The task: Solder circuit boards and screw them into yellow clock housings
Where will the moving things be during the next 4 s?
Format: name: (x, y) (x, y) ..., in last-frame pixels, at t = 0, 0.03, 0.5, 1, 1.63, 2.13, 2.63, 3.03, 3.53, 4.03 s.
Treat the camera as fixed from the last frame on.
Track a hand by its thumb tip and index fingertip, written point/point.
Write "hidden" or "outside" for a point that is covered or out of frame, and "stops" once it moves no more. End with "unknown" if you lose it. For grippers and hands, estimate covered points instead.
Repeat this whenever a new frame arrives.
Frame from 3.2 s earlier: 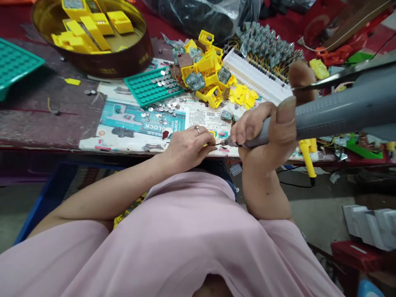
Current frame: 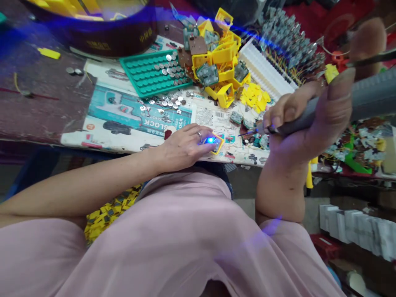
gray electric screwdriver: (359, 99) (362, 101) (372, 125) (380, 136) (346, 143) stops
yellow plastic housing: (215, 144) (215, 143) (212, 122) (202, 124) (185, 142) hidden hidden hidden hidden hidden
yellow plastic housing: hidden hidden hidden hidden hidden hidden hidden (170, 24) (195, 82) (192, 117)
left hand: (205, 149)/(216, 146) (205, 149)/(217, 144) (209, 110)/(221, 115) (188, 109)/(211, 121) (163, 145)/(189, 123) unknown
right hand: (313, 70)/(306, 51) (322, 77)/(313, 69) (341, 123)/(359, 120) (332, 170)/outside (191, 154)/(194, 126) (201, 144)/(200, 127) (212, 136)/(205, 130) (211, 137)/(204, 131) (211, 138)/(204, 132) (212, 136)/(206, 129)

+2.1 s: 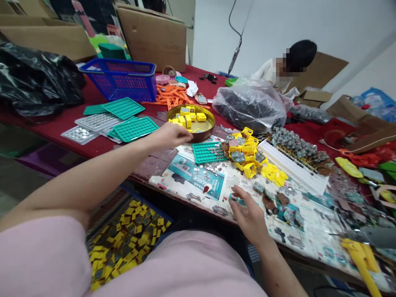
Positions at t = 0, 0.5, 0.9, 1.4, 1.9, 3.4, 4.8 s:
yellow plastic housing: hidden hidden (226, 138) (236, 163) (228, 180) (206, 178) (201, 177)
silver button battery: hidden hidden hidden hidden hidden (223, 178) (212, 178)
right hand: (232, 201)/(233, 187) (241, 197)/(236, 190) (239, 197)/(235, 191) (239, 198)/(235, 192) (241, 197)/(236, 190) (224, 179)/(224, 179) (214, 176)/(213, 177)

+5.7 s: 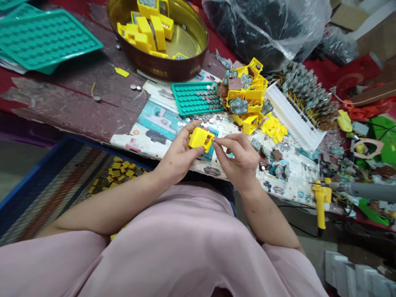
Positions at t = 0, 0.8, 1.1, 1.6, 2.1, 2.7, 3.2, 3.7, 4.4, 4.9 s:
yellow plastic housing: (202, 139) (191, 139) (184, 139) (194, 139) (209, 147) (226, 149) (250, 161) (249, 167) (244, 161) (237, 161)
small gray circuit board: hidden hidden hidden hidden hidden hidden (252, 165) (249, 168) (244, 161) (237, 161)
silver button battery: hidden hidden (204, 124) (203, 140) hidden hidden hidden hidden hidden hidden
left hand: (209, 148)/(202, 123) (199, 147)/(191, 123) (195, 142)/(185, 125) (207, 143)/(196, 126) (218, 156)/(215, 135) (231, 149)/(228, 135) (253, 160)/(246, 152) (266, 167)/(251, 163) (260, 164)/(250, 158) (241, 150)/(241, 152)
right hand: (217, 144)/(215, 143) (217, 131)/(213, 131) (205, 125)/(206, 126) (210, 146)/(204, 143) (221, 152)/(216, 151) (228, 168)/(243, 146) (243, 168)/(256, 149) (235, 171)/(265, 147) (241, 166)/(242, 146) (263, 170)/(261, 153)

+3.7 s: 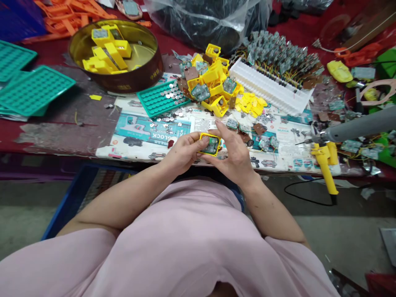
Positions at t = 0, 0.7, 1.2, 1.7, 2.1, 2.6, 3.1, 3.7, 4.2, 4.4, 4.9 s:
yellow plastic housing: (209, 144) (208, 142) (202, 144) (209, 145) (207, 143) (208, 147) (207, 147) (208, 146) (211, 150) (214, 149) (220, 141)
yellow battery cover: hidden hidden hidden hidden (257, 104) (218, 145) (209, 141) (210, 143) (214, 149) (219, 147) hidden
left hand: (218, 138)/(215, 141) (213, 137)/(213, 136) (202, 132)/(208, 134) (211, 150)/(215, 129) (208, 153)/(208, 126) (208, 157)/(208, 130) (210, 155)/(210, 130) (208, 151)/(211, 129) (212, 159)/(212, 136) (213, 158)/(219, 142) (225, 156)/(228, 124)
right hand: (203, 153)/(212, 120) (208, 147)/(210, 129) (227, 144)/(224, 129) (236, 106)/(237, 109) (248, 102)/(248, 104) (224, 149)/(216, 144) (214, 148)/(211, 147) (208, 154)/(206, 145) (214, 147)/(214, 129) (214, 150)/(212, 134) (245, 155)/(257, 129)

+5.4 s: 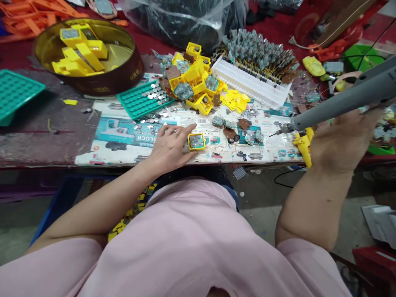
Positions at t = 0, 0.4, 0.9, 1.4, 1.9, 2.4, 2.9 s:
gray electric screwdriver: (353, 97) (346, 88) (281, 23) (285, 25) (251, 90) (244, 92) (257, 108)
yellow plastic housing: (197, 142) (198, 139) (196, 144) (196, 144) (197, 148) (196, 147) (193, 149)
small gray circuit board: (197, 142) (198, 139) (196, 143) (196, 143) (197, 148) (196, 147) (193, 149)
left hand: (195, 150)/(195, 127) (204, 140)/(206, 116) (288, 44)/outside (211, 98)/(221, 24) (195, 153)/(199, 141) (196, 152)/(199, 137) (195, 161)/(199, 128)
right hand: (353, 108)/(352, 81) (276, 134)/(264, 106) (214, 105)/(229, 77) (219, 89)/(215, 80) (197, 97)/(197, 123) (199, 103)/(198, 126) (217, 98)/(221, 137)

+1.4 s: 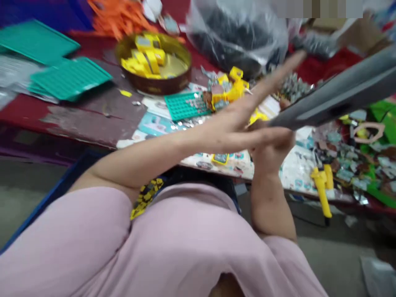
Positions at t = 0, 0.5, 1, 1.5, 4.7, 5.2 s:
gray electric screwdriver: (340, 92) (304, 132) (294, 132) (305, 146) outside (366, 170)
left hand: (276, 132)/(294, 83) (220, 165)/(225, 155) (221, 165)/(226, 151) (218, 173)/(230, 145) unknown
right hand: (269, 121)/(261, 111) (262, 128)/(240, 142) (257, 130)/(242, 145) (281, 133)/(263, 161) (341, 140)/(326, 136) (230, 168)/(234, 149)

